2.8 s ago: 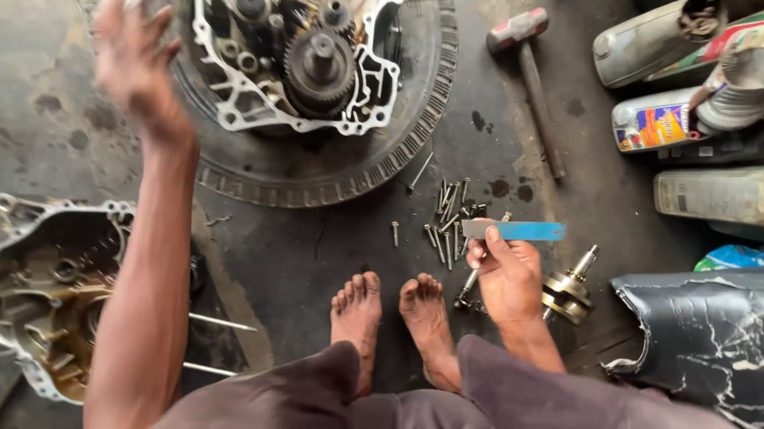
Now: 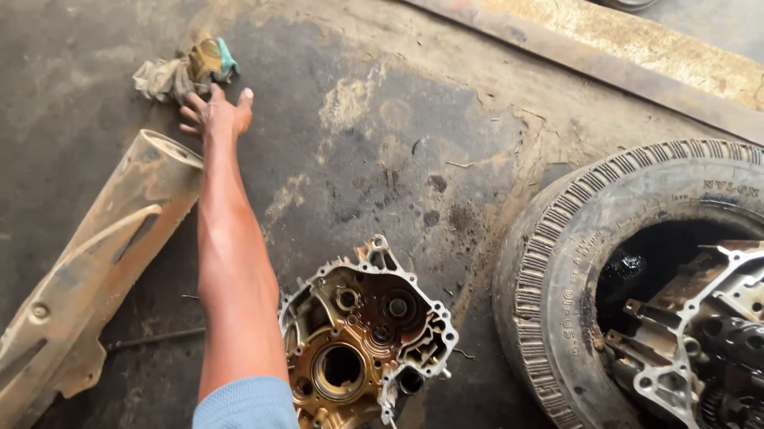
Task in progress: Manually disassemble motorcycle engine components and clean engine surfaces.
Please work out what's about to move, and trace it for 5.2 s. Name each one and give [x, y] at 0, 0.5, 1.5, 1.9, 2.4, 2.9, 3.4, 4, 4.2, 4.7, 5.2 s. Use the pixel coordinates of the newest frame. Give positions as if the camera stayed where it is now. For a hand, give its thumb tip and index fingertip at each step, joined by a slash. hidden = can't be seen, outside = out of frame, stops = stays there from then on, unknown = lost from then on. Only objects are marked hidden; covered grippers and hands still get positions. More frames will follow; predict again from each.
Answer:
dirty grey and teal rag: [189, 69] [255, 75] outside outside outside outside outside outside outside outside outside
left hand: [249, 93]/[217, 81] [189, 102]/[170, 84] outside outside outside outside outside outside outside outside outside

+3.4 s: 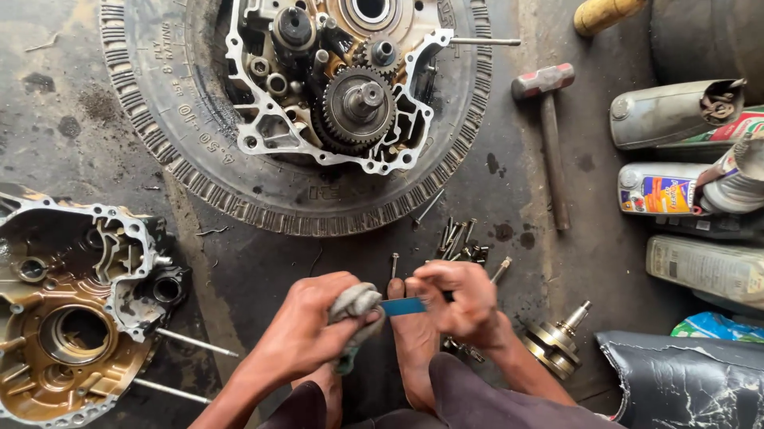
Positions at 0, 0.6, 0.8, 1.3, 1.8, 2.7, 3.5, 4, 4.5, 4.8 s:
blue scraper blade: [402, 306] [482, 206] [461, 201] stops
dirty grey and teal rag: [355, 312] [320, 317] [354, 313] [421, 246] [419, 93] [409, 119] [404, 153] [411, 129] [428, 156] [394, 155]
left hand: [375, 318]/[367, 302] [318, 308]/[333, 268] [359, 294]/[364, 278] [368, 283]/[366, 263] [361, 285]/[352, 242] [347, 285]/[347, 252] [365, 289]/[368, 257] [363, 284]/[365, 254] [358, 288]/[360, 254] [357, 290]/[360, 256]
right hand: [413, 284]/[423, 274] [517, 191]/[526, 186] [396, 320]/[405, 258] [474, 235]/[461, 212] [412, 93]/[416, 74] [411, 147]/[398, 121] [417, 172]/[402, 151] [410, 189]/[361, 172] [454, 203]/[423, 183] [369, 188]/[364, 146]

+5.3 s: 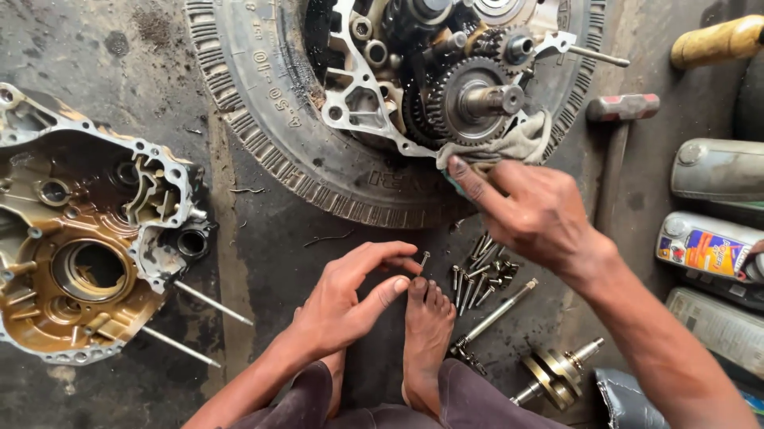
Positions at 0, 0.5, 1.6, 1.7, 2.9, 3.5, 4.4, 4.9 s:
dirty grey and teal rag: [501, 148] [557, 158] [555, 156] [556, 152] [543, 113] [545, 112] [519, 149] [552, 109]
left hand: [403, 283]/[410, 246] [400, 281]/[407, 246] [401, 278]/[406, 246] [400, 279]/[406, 247] [396, 317]/[404, 292] [399, 331]/[404, 312] [395, 327]/[401, 310] [392, 325]/[400, 309]
right hand: [492, 194]/[453, 159] [565, 173]/[569, 169] [575, 183]/[564, 172] [567, 182]/[563, 166] [483, 172]/[495, 127] [503, 155]/[502, 116] [503, 212]/[492, 168] [503, 123]/[519, 104]

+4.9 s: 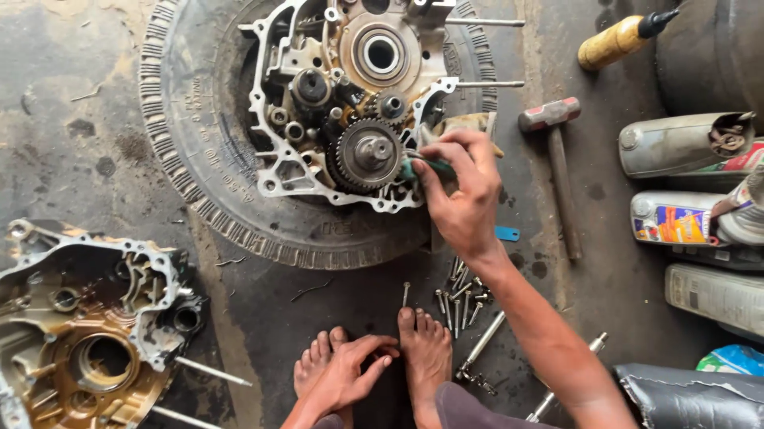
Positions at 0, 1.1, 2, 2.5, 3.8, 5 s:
dirty grey and teal rag: [448, 145] [495, 125] [481, 132] [464, 119] outside [467, 24]
right hand: [411, 166]/[421, 147] [520, 61]/[531, 70] [487, 121]/[487, 122] [469, 77]/[484, 82] outside outside

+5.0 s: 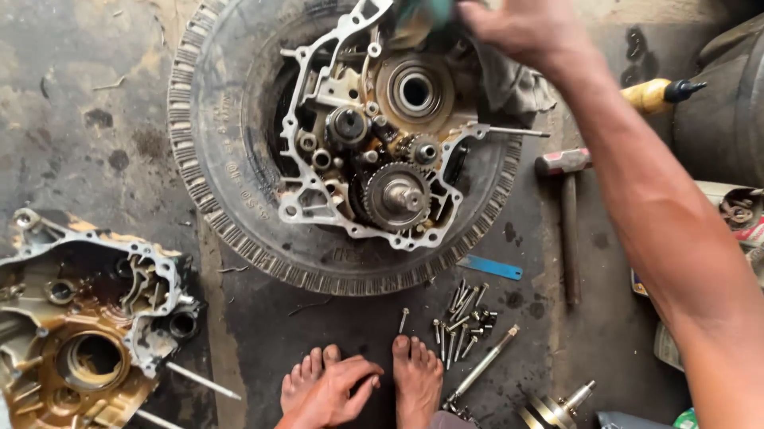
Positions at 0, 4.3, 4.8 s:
dirty grey and teal rag: [495, 69] [558, 77] [532, 70]
right hand: [456, 12]/[476, 18] [559, 48]/[573, 46] [423, 51]/[424, 48]

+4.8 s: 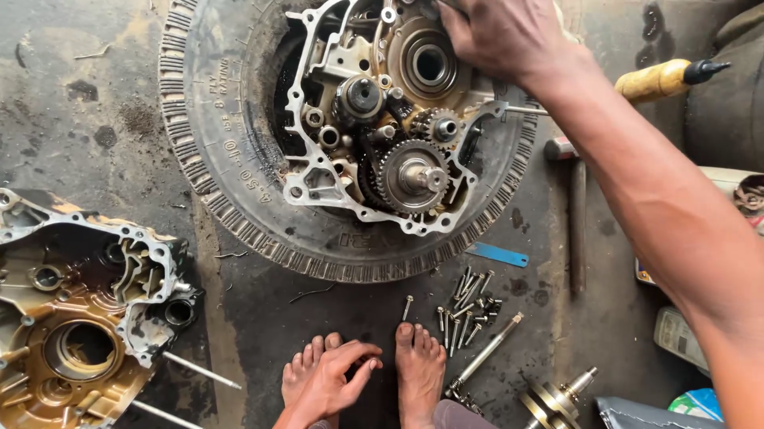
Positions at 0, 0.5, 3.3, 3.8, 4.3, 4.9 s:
dirty grey and teal rag: [568, 33] hidden [580, 38] [550, 45] [564, 29] [575, 16]
right hand: [447, 6]/[448, 3] [460, 15]/[462, 24] [405, 328]/[408, 312] [455, 31]/[435, 11] [461, 40]/[472, 43] [405, 318]/[406, 314]

